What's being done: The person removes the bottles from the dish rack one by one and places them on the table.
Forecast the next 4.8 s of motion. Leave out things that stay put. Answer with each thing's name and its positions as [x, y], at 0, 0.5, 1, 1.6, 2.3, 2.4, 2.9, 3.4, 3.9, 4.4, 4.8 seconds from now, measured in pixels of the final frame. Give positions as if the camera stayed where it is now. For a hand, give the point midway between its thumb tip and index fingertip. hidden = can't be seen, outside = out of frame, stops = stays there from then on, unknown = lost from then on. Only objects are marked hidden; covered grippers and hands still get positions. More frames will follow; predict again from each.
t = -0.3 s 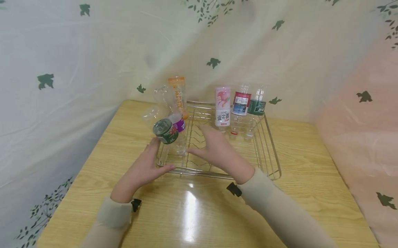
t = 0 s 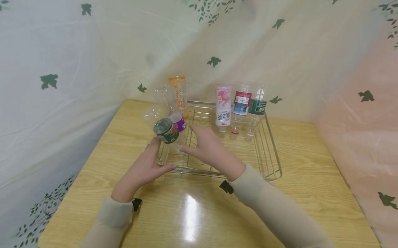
clear plastic bottle with green and red label: [166, 131] [166, 131] [166, 130] [166, 130] [168, 127] [170, 126] [175, 119] [186, 118] [198, 123] [208, 129] [214, 133]
right hand: [184, 137] [172, 138] [171, 137] [169, 136] [171, 134] [171, 133] [177, 126] [189, 128] [202, 131] [212, 135] [219, 138]

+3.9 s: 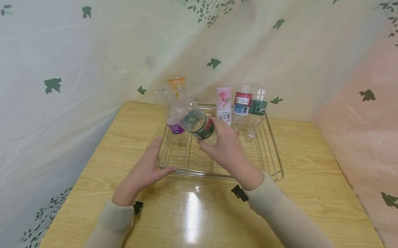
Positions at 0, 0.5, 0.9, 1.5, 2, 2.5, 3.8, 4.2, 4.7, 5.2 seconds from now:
clear plastic bottle with green and red label: [198, 124] [208, 130] [214, 135] [222, 140] [227, 142] [228, 144] [227, 150] [225, 152] [222, 154] [220, 155]
right hand: [202, 132] [213, 136] [219, 139] [228, 144] [233, 146] [236, 146] [236, 152] [234, 154] [230, 155] [228, 156]

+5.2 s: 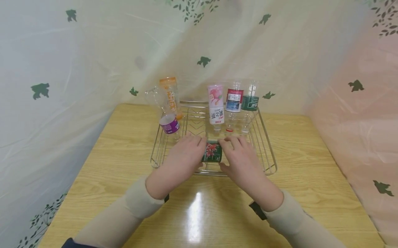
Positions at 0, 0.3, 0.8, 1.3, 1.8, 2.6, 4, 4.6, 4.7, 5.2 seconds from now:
clear plastic bottle with green and red label: [212, 152] [212, 151] [206, 149] [200, 145] [193, 139] [169, 127] [124, 122] [127, 125] stops
left hand: [205, 153] [204, 154] [197, 152] [192, 149] [185, 143] [163, 133] [128, 127] [131, 130] stops
right hand: [220, 153] [219, 153] [221, 147] [234, 141] [243, 142] [257, 148] [264, 156] [264, 157] unknown

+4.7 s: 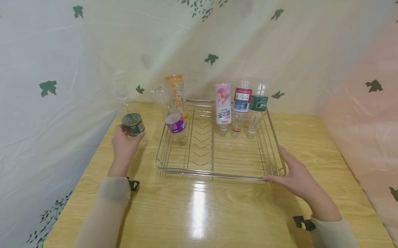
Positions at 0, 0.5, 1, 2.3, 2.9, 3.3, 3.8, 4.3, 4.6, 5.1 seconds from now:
left hand: [136, 129] [137, 130] [137, 131] [128, 113] [139, 111] [152, 114] [162, 118] [166, 118] [169, 118] [173, 118]

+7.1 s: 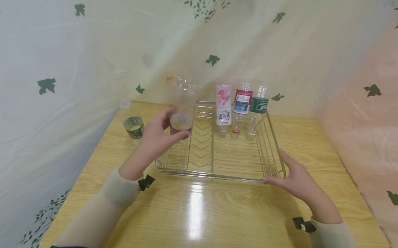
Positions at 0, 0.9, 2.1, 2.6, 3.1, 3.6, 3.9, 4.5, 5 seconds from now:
clear plastic bottle with purple label: [182, 117] [194, 128] [197, 142] [198, 144] [201, 147] [204, 151] [207, 154] [209, 154] [215, 149]
left hand: [184, 121] [195, 132] [196, 142] [199, 143] [201, 144] [205, 148] [208, 150] [211, 149] [209, 153]

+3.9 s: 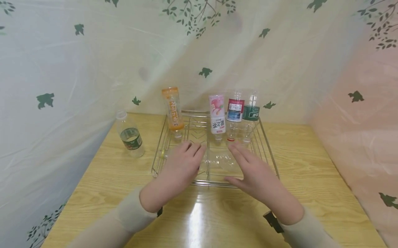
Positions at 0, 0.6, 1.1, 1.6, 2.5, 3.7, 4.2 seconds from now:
clear plastic bottle with purple label: [201, 159] [204, 160] [209, 155] [219, 147] [247, 134] [294, 135] [295, 144]
left hand: [202, 156] [206, 155] [203, 159] [192, 154] [177, 156] [167, 161] [166, 161]
right hand: [227, 162] [224, 162] [230, 159] [242, 154] [266, 147] [286, 148] [282, 152]

